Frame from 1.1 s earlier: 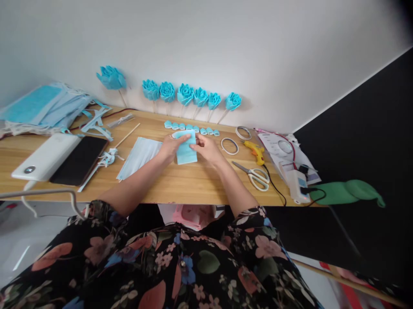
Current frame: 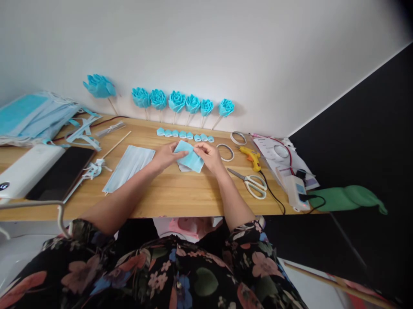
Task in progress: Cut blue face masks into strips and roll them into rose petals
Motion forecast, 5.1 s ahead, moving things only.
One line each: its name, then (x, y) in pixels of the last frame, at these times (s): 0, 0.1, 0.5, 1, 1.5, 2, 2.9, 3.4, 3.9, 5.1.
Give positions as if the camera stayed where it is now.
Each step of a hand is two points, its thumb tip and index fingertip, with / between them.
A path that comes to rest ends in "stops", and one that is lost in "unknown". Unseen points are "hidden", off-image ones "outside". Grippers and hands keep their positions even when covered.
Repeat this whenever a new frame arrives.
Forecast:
blue and white mask piece: (190, 157) (188, 150) (185, 143) (188, 141) (188, 144) (189, 144) (186, 144) (187, 145) (188, 145) (182, 151)
left hand: (190, 150)/(187, 143) (188, 149)/(186, 143) (178, 139)/(174, 127) (178, 139)/(181, 135) (177, 141)/(178, 138) (176, 140)/(174, 142) (176, 139)/(173, 142) (174, 139)/(171, 141) (175, 138)/(172, 141) (177, 137)/(175, 142)
right hand: (194, 147)/(194, 148) (196, 145)/(193, 144) (198, 143)/(202, 131) (200, 144)/(198, 142) (200, 145)/(199, 140) (201, 142)/(200, 146) (201, 141)/(200, 144) (200, 143)/(200, 147) (201, 143)/(201, 147) (192, 148)/(193, 151)

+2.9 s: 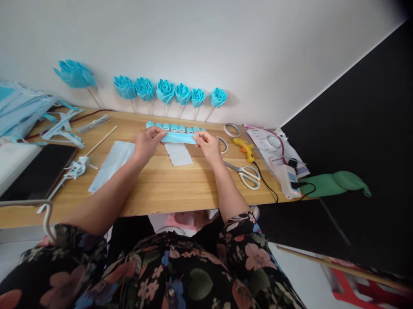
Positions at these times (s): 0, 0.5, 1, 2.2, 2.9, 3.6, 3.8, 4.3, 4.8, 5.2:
blue and white mask piece: (179, 138) (179, 138) (180, 138) (175, 145) (173, 154) (181, 139) (178, 140) stops
left hand: (167, 132)/(164, 136) (165, 133)/(162, 135) (167, 132)/(163, 135) (168, 131)/(166, 136) (179, 145)/(182, 136) (179, 139)/(177, 133) (181, 142)/(176, 140) (180, 138)/(173, 140) (177, 138)/(171, 139) (175, 135)/(170, 139)
right hand: (193, 134)/(193, 137) (192, 136)/(194, 141) (193, 135)/(195, 140) (184, 142)/(185, 145) (175, 150)/(174, 142) (187, 138)/(188, 141) (184, 140)/(186, 143) (183, 143)/(183, 137) (186, 140)/(188, 142) (185, 141)/(187, 143)

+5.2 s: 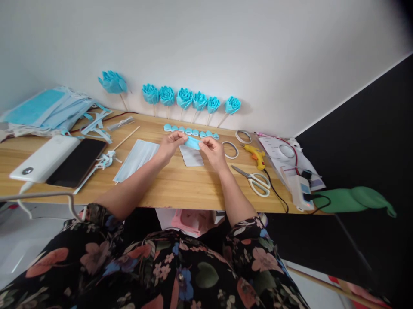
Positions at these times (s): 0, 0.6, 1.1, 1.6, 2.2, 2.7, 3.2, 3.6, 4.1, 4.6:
blue and white mask piece: (193, 143) (192, 144) (197, 141) (194, 144) (187, 140) (197, 138) (195, 142) (189, 142) (187, 151) (191, 147)
left hand: (190, 137)/(185, 140) (190, 138)/(186, 143) (188, 135)/(186, 129) (192, 147)/(196, 137) (185, 130)/(188, 132) (187, 132)/(191, 139) (188, 136)/(188, 138) (184, 132)/(184, 135) (191, 141)/(189, 145) (193, 144)/(192, 148)
right hand: (199, 143)/(200, 145) (198, 142)/(200, 146) (203, 140)/(205, 143) (200, 141)/(204, 147) (195, 145)/(200, 131) (204, 138)/(204, 141) (202, 138)/(201, 139) (208, 137)/(202, 131) (193, 151)/(194, 152) (199, 144)/(200, 147)

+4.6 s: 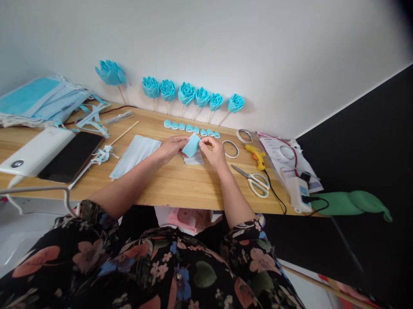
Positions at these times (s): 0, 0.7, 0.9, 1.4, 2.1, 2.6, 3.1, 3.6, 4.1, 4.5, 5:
white-handled scissors: (252, 179) (252, 179) (252, 179) (252, 179) (252, 179) (252, 179) (252, 179) (252, 179) (252, 179) (254, 182) (224, 161)
blue and white mask piece: (192, 145) (193, 146) (195, 149) (193, 148) (194, 139) (197, 139) (197, 143) (196, 144) (189, 137) (185, 133) (183, 131)
left hand: (194, 142)/(193, 146) (195, 142)/(192, 145) (195, 144)/(194, 148) (196, 147)/(193, 149) (193, 138)/(188, 141) (194, 140)/(191, 142) (197, 142)/(191, 143) (198, 145)/(196, 141) (190, 137)/(186, 136) (184, 134)/(181, 133) (182, 133)/(182, 130)
right hand: (200, 143)/(200, 146) (198, 143)/(199, 135) (199, 142)/(198, 142) (197, 142)/(198, 144) (200, 143)/(200, 130) (198, 142)/(199, 143) (204, 138)/(204, 144) (202, 140)/(199, 142) (240, 158)/(236, 159) (262, 188)/(252, 174) (217, 163)/(211, 156)

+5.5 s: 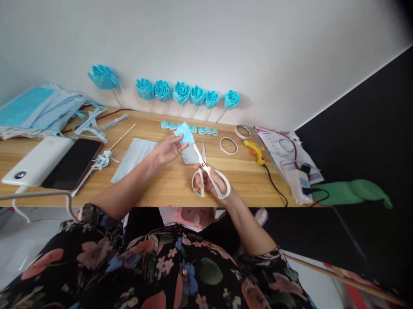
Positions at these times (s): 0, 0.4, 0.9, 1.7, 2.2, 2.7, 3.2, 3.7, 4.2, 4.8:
blue and white mask piece: (185, 135) (190, 139) (189, 139) (191, 141) (186, 140) (190, 145) (190, 143) (187, 145) (187, 144) (189, 147)
left hand: (183, 135)/(183, 132) (191, 139)/(188, 138) (191, 139)/(188, 139) (193, 140)/(191, 138) (190, 137)/(188, 138) (195, 143)/(193, 142) (195, 142)/(193, 142) (194, 141)/(191, 143) (194, 142)/(192, 144) (196, 146)/(193, 148)
right hand: (211, 168)/(196, 170) (209, 164)/(193, 165) (212, 160)/(195, 162) (206, 167)/(193, 166) (203, 168)/(192, 164) (204, 162)/(196, 161) (203, 163)/(197, 156) (204, 164)/(191, 156) (203, 164)/(191, 155) (206, 161)/(195, 151)

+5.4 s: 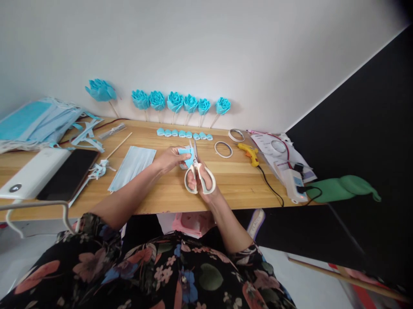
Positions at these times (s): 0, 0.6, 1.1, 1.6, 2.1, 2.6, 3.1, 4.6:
white-handled scissors: (197, 168) (224, 167) (240, 173) stops
blue and white mask piece: (187, 155) (181, 151) (187, 145) (187, 149) (190, 157) (185, 150) (189, 157) (191, 150)
left hand: (193, 156)/(190, 157) (188, 146)/(184, 148) (186, 148)/(185, 142) (189, 146)/(186, 147) (191, 151)/(192, 157) (186, 139)/(187, 150) (192, 153)/(188, 158) (190, 149)/(186, 150)
right hand: (200, 163)/(190, 159) (224, 174)/(219, 163) (199, 150)/(198, 144) (193, 141)/(200, 152) (203, 143)/(199, 141) (195, 151)/(184, 153) (191, 147)/(190, 149) (187, 150)/(187, 145)

